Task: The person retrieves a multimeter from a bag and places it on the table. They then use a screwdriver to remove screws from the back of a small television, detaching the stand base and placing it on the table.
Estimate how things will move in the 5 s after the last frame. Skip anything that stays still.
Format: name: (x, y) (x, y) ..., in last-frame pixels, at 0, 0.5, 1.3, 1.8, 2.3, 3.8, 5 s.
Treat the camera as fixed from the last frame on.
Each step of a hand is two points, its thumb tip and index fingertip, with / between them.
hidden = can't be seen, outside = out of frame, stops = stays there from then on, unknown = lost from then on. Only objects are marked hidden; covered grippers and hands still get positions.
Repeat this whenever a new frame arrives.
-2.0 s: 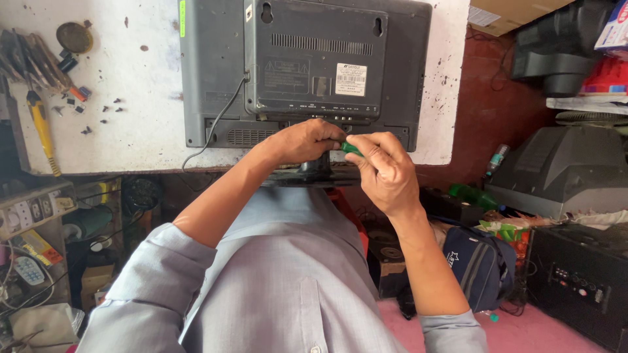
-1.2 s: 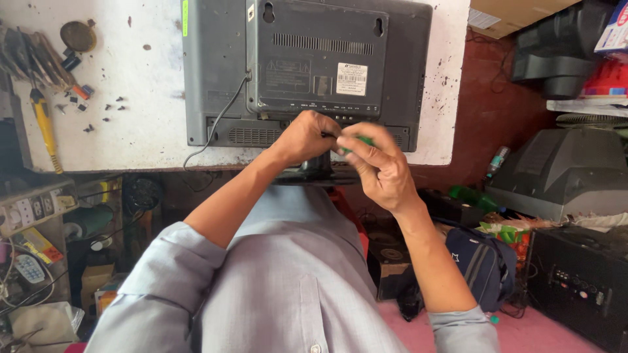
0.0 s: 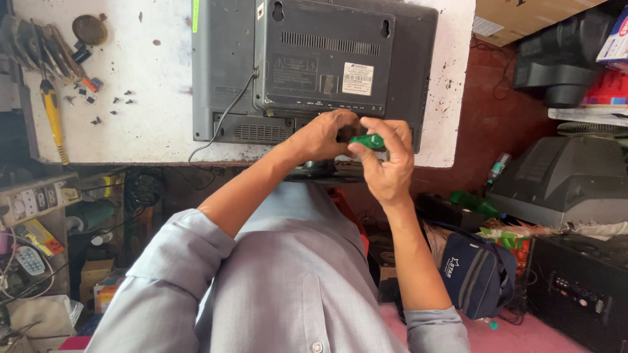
green-handled screwdriver: (361, 141) (358, 140) (352, 146) (361, 141) (369, 146) hidden (306, 139)
black oval TV stand base: (320, 173) (320, 173) (310, 174) (309, 174) (308, 173) hidden (295, 170)
left hand: (352, 150)/(352, 133) (344, 148)/(345, 129) (281, 166)/(280, 160) (278, 173)/(276, 168) (276, 172)/(276, 167) (308, 158)/(317, 143) (275, 183)/(277, 173)
right hand: (348, 143)/(366, 113) (343, 146)/(350, 131) (335, 150)/(344, 135) (342, 146)/(348, 128) (351, 145)/(359, 131) (297, 155)/(294, 144) (289, 146)/(285, 135)

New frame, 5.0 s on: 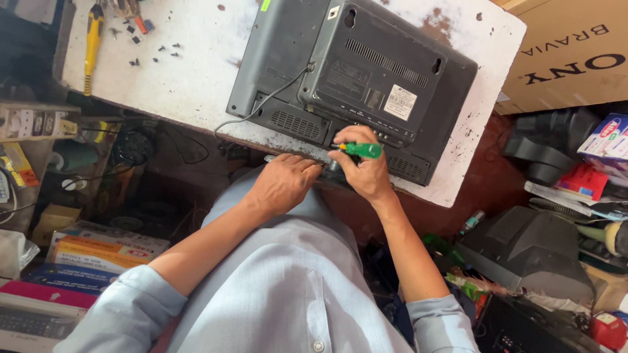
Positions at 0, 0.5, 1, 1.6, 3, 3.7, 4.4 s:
green-handled screwdriver: (355, 149) (353, 146) (350, 140) (354, 148) (409, 142) (400, 140) (366, 136)
right hand: (336, 149)/(337, 139) (334, 145)/(339, 133) (337, 145)/(335, 133) (333, 145)/(338, 136) (388, 135)/(397, 133) (379, 133)/(387, 131) (351, 133)/(357, 126)

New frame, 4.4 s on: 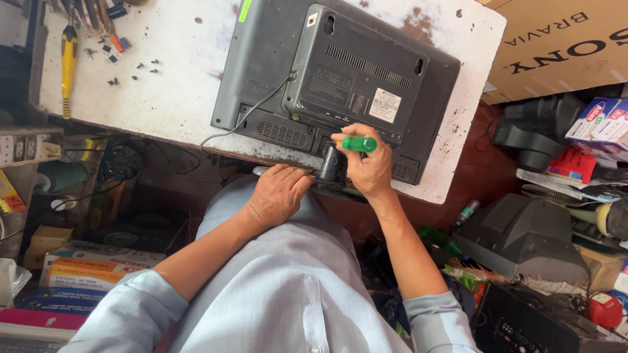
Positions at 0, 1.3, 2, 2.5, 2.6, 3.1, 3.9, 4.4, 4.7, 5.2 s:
green-handled screwdriver: (353, 144) (383, 140) (390, 171) (400, 162) (395, 159) (387, 157) (382, 151) (384, 147) (395, 150) (369, 145)
right hand: (338, 141)/(344, 135) (362, 138)/(373, 131) (371, 164)/(377, 162) (380, 153)/(383, 153) (376, 150)/(381, 150) (367, 150)/(376, 146) (364, 148)/(373, 133) (363, 147)/(371, 134) (375, 146)/(387, 138) (348, 142)/(354, 138)

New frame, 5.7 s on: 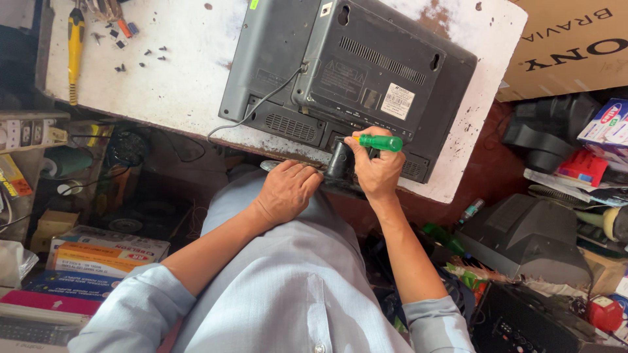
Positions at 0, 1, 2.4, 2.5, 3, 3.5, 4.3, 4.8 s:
green-handled screwdriver: (371, 141) (388, 141) (352, 151) (354, 151) (352, 146) (388, 138) (404, 171) (394, 169)
right hand: (350, 138)/(360, 134) (365, 137)/(380, 125) (339, 147)/(336, 133) (335, 150)/(335, 138) (330, 150)/(337, 139) (362, 141)/(376, 128) (382, 163)/(392, 161) (377, 168)/(381, 162)

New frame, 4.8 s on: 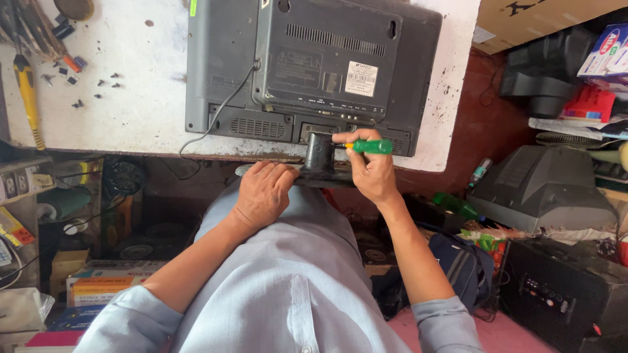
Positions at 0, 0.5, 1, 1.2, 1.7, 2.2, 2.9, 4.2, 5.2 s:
green-handled screwdriver: (363, 146) (365, 147) (368, 146) (377, 136) (426, 126) (366, 95) outside outside outside
black oval TV stand base: (316, 176) (316, 175) (318, 178) (319, 179) (286, 189) outside outside outside outside
left hand: (286, 180)/(295, 174) (288, 182)/(296, 174) (289, 183)/(298, 174) (288, 184)/(297, 175) (248, 203)/(257, 185) outside outside outside outside
right hand: (347, 149)/(348, 142) (345, 149)/(350, 140) (349, 146)/(353, 136) (359, 143)/(366, 126) (403, 131)/(419, 114) (346, 106)/(359, 84) outside outside outside

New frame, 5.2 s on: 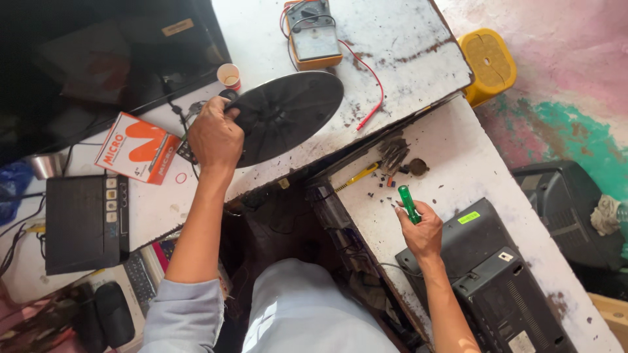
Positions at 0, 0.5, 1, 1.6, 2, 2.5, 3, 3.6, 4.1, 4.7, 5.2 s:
green-handled screwdriver: (409, 206) (403, 256) outside outside outside outside outside outside outside outside outside
small black stand mounting plate: hidden hidden outside outside outside outside outside (453, 345) (456, 348) (457, 350) outside
right hand: (399, 210)/(403, 204) (396, 260)/(401, 247) outside outside outside outside outside outside outside outside outside

